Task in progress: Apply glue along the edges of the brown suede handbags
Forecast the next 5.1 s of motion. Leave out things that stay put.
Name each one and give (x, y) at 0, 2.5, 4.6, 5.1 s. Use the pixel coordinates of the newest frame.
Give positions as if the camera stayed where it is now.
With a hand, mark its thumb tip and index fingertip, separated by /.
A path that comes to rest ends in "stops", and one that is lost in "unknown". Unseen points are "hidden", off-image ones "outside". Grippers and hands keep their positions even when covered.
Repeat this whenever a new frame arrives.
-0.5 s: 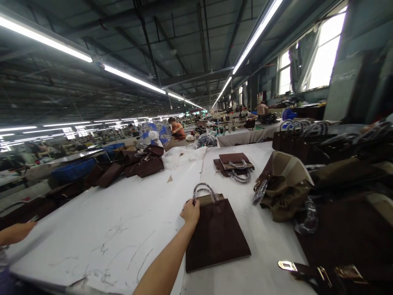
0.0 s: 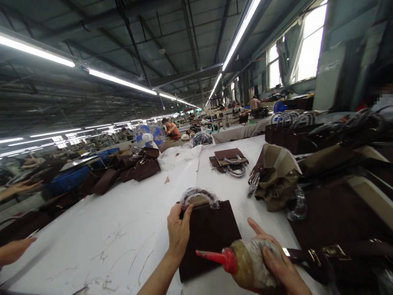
brown suede handbag with olive lining: (208, 234) (204, 235) (202, 263) (204, 242)
glue bottle with red nozzle: (251, 264) (250, 260) (248, 294) (295, 282)
left hand: (190, 205)/(189, 208) (191, 180)/(190, 184) (203, 248)/(204, 249) (211, 221)/(206, 206)
right hand: (259, 241)/(250, 228) (247, 231)/(241, 238) (233, 245)/(221, 250) (292, 268)/(278, 251)

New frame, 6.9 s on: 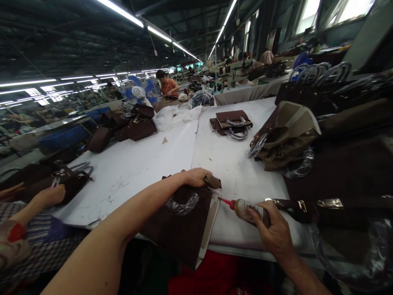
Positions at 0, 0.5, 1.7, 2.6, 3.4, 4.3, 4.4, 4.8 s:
glue bottle with red nozzle: (249, 212) (248, 213) (250, 221) (247, 225) (244, 238) (242, 251) (245, 241) (240, 270)
right hand: (252, 209)/(256, 211) (251, 210)/(253, 210) (252, 221)/(253, 221) (251, 227)/(250, 227) (250, 241)/(246, 239) (249, 253)/(244, 252) (250, 248)/(247, 245) (247, 268)/(241, 268)

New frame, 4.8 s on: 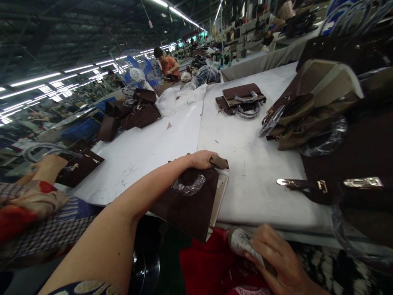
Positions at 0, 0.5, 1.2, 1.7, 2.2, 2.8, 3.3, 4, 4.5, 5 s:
brown suede handbag with olive lining: (189, 198) (189, 197) (190, 188) (198, 190) (198, 192) (197, 193) (195, 193) (194, 198) (194, 200) (192, 205)
glue bottle with red nozzle: (247, 247) (252, 237) (259, 234) (267, 212) (270, 211) (273, 211) (273, 212) (271, 226) stops
left hand: (213, 166)/(217, 165) (213, 166)/(217, 164) (196, 152)/(201, 151) (201, 174)/(212, 168) (197, 179)/(210, 167) (199, 182)/(210, 173) (196, 185)/(206, 182) (194, 191)/(203, 189) (195, 194)/(201, 193) (193, 199)/(198, 197)
right hand: (254, 245)/(247, 245) (256, 240)/(253, 239) (261, 231)/(260, 233) (270, 208)/(271, 208) (272, 208)/(275, 212) (274, 203)/(278, 209) (276, 204)/(281, 211) (273, 220)/(275, 225) (274, 218)/(276, 225) (275, 226)/(275, 227)

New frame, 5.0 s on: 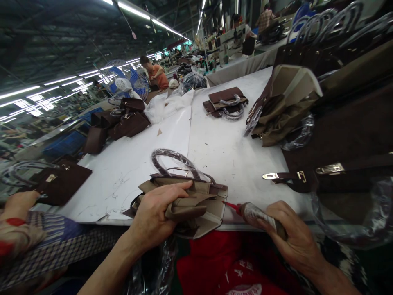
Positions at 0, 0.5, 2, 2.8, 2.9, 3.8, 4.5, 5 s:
brown suede handbag with olive lining: (183, 208) (183, 209) (183, 215) (184, 220) (184, 221) stops
glue bottle with red nozzle: (260, 219) (259, 224) (259, 230) (263, 229) (262, 224) (265, 229) (264, 236) (265, 257)
left hand: (184, 203)/(188, 200) (184, 204)/(188, 201) (183, 211)/(188, 207) (188, 230)/(186, 222) (188, 237)/(185, 225) (187, 268)/(182, 240) (183, 268)/(179, 241) (184, 266)/(180, 239)
right hand: (263, 219)/(262, 220) (263, 225)/(261, 223) (264, 232)/(259, 228) (264, 227)/(262, 225) (264, 223)/(263, 222) (265, 220)/(269, 226) (263, 224)/(264, 228) (265, 237)/(267, 244)

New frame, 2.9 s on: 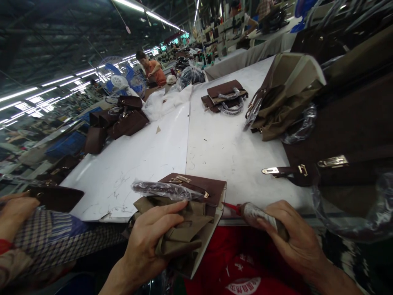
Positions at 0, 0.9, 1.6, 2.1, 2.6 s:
glue bottle with red nozzle: (262, 220) (265, 224) (264, 231) (264, 252) (270, 234)
left hand: (187, 234)/(184, 222) (187, 264)/(181, 237) (182, 264)/(179, 237) (183, 262)/(180, 236) (186, 261)/(181, 235)
right hand: (264, 218)/(263, 217) (265, 215)/(269, 221) (263, 219)/(264, 223) (265, 232)/(267, 239) (269, 226)/(271, 228)

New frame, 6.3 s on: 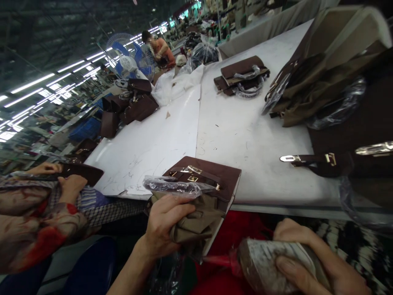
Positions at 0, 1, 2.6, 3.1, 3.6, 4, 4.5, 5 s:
brown suede handbag with olive lining: (196, 200) (196, 145) hidden hidden (200, 150) (191, 150) (198, 153) (196, 160)
glue bottle with red nozzle: (276, 266) (335, 132) hidden hidden (250, 150) (268, 179) (236, 156) (235, 142)
left hand: (201, 228)/(194, 209) (182, 149)/(182, 155) unknown
right hand: (275, 241)/(276, 237) (305, 135)/(298, 130) unknown

